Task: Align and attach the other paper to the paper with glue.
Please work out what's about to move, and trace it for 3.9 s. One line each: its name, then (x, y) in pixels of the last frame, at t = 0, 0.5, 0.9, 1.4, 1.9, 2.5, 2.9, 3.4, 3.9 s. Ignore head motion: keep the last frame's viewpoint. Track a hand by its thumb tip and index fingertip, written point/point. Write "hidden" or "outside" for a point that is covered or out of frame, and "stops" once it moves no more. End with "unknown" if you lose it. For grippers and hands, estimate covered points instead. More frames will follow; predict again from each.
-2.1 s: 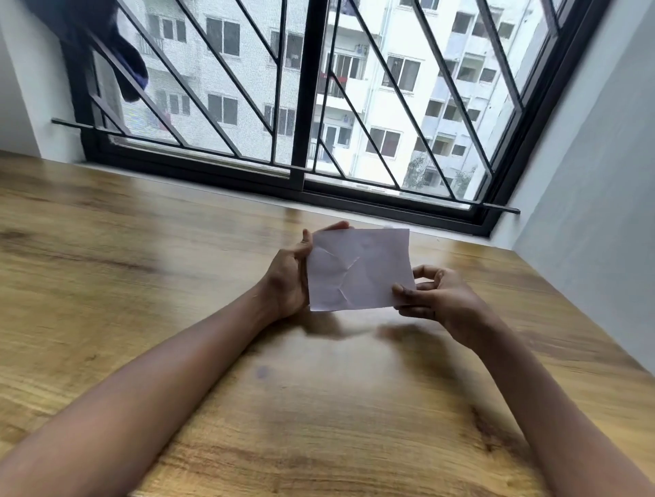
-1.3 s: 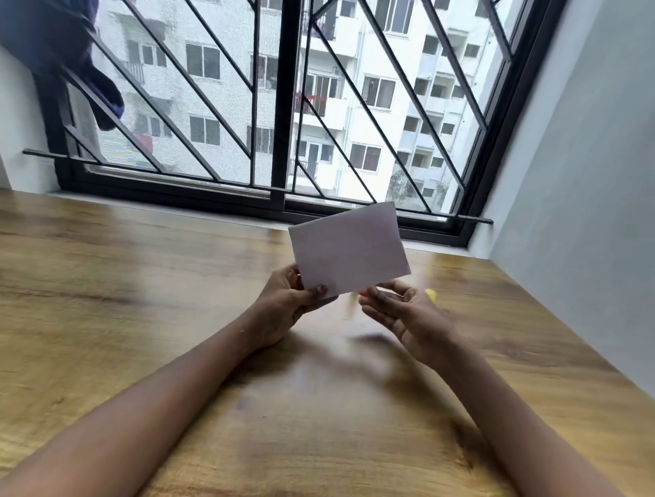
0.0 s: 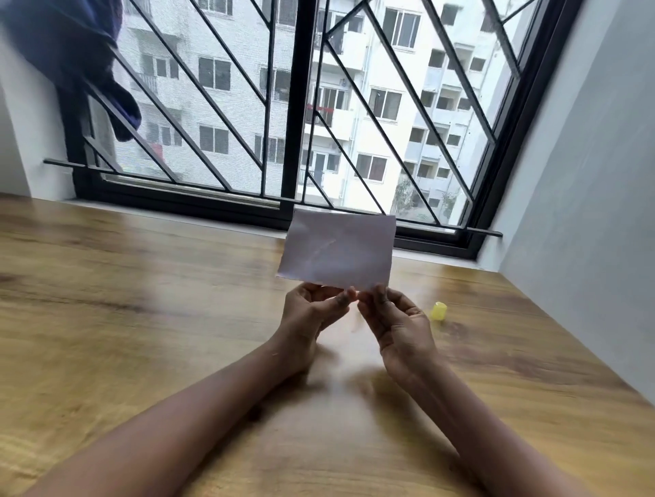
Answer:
white glued paper sheet: (339, 249) (352, 245) (346, 268) (347, 362) (347, 366) (334, 336) (385, 348) (385, 377) (345, 349)
left hand: (357, 294)/(348, 283) (306, 266)/(316, 259) (289, 253)/(299, 249) (348, 290)/(347, 295) (350, 291)/(351, 292) (325, 266)/(325, 271) (326, 267)/(343, 290) (350, 309)/(350, 316) (309, 281)/(318, 286)
right hand: (376, 289)/(373, 290) (386, 288)/(381, 290) (389, 303)/(388, 307) (391, 270)/(380, 290) (350, 304)/(355, 314) (381, 295)/(378, 301) (379, 278)/(377, 284) (348, 320)/(354, 294) (392, 334)/(391, 315)

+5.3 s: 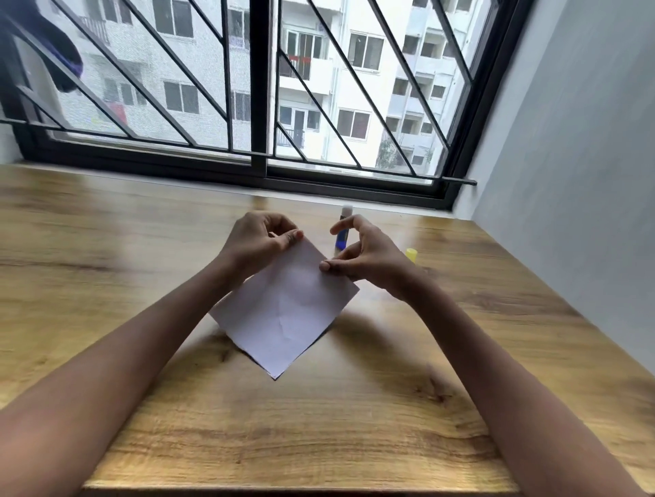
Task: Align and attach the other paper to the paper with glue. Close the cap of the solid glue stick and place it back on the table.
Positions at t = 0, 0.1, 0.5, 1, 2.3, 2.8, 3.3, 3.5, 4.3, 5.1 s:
white glued paper sheet: (286, 305) (282, 304) (277, 303) (297, 273) (316, 269) (304, 278) stops
blue glue stick: (343, 229) (343, 229) (343, 229) (343, 229) (343, 229) (342, 216) (311, 239) (312, 241) (302, 232) (305, 233)
left hand: (302, 232)/(301, 239) (299, 233)/(298, 238) (298, 232)/(297, 236) (290, 201)/(296, 230) (291, 292)/(300, 260) (290, 245)/(299, 245) (321, 235)/(338, 236) (320, 244)/(331, 240) (308, 227)/(316, 233) (313, 229)/(321, 235)
right hand: (320, 267)/(330, 236) (325, 273)/(331, 241) (352, 298)/(341, 270) (344, 261)/(346, 264) (340, 243)/(359, 233) (341, 225)/(344, 221) (327, 251)/(307, 259) (325, 259)/(303, 269) (301, 261)/(310, 267) (317, 257)/(299, 271)

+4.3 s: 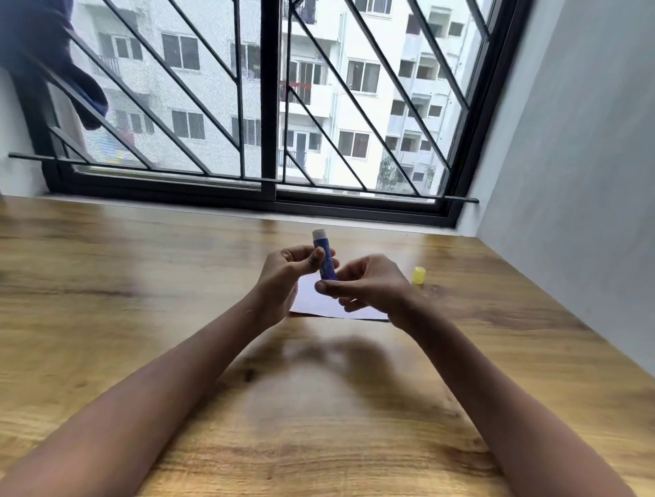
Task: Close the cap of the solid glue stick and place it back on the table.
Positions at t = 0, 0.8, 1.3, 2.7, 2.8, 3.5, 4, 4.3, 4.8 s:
blue glue stick: (324, 258) (328, 260) (326, 260) (330, 263) (332, 266) (334, 268) (333, 267) (332, 268) (338, 279)
yellow glue stick cap: (419, 276) (419, 276) (419, 276) (419, 276) (419, 276) (419, 276) (419, 276) (416, 270) (412, 263)
left hand: (323, 251)/(331, 256) (327, 252)/(335, 258) (327, 252)/(335, 258) (332, 258)/(337, 264) (333, 257)/(339, 262) (336, 264)/(340, 267) (336, 263)/(338, 267) (336, 262)/(338, 266) (349, 279)/(343, 273)
right hand: (318, 283)/(325, 288) (332, 279)/(316, 292) (333, 274)/(314, 287) (320, 281)/(319, 290) (332, 277)/(316, 289) (324, 293)/(328, 299) (320, 293)/(340, 296) (380, 256)/(387, 254) (408, 264)/(404, 256)

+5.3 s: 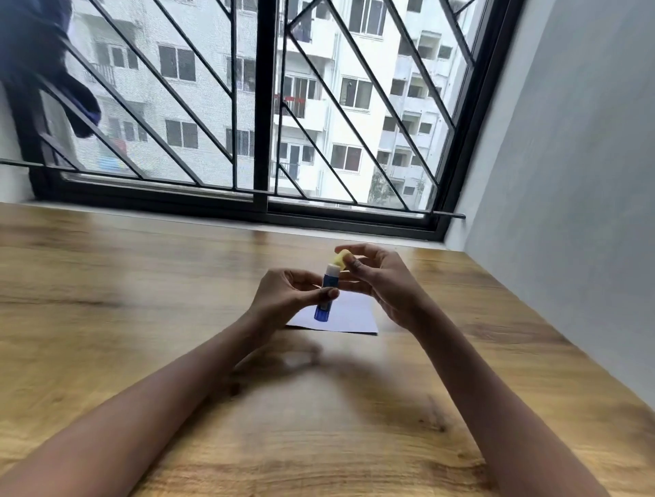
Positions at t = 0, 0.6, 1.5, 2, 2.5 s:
blue glue stick: (327, 293) (322, 296) (332, 280) (391, 285) (391, 287)
yellow glue stick cap: (342, 259) (330, 269) (332, 255) (394, 265) (394, 264)
left hand: (338, 295)/(334, 287) (335, 296)/(331, 286) (329, 281)/(320, 265) (276, 255)/(272, 277) (280, 298)/(254, 285)
right hand: (343, 258)/(334, 252) (322, 282)/(329, 264) (331, 299)/(330, 262) (386, 298)/(391, 283) (403, 309)/(411, 292)

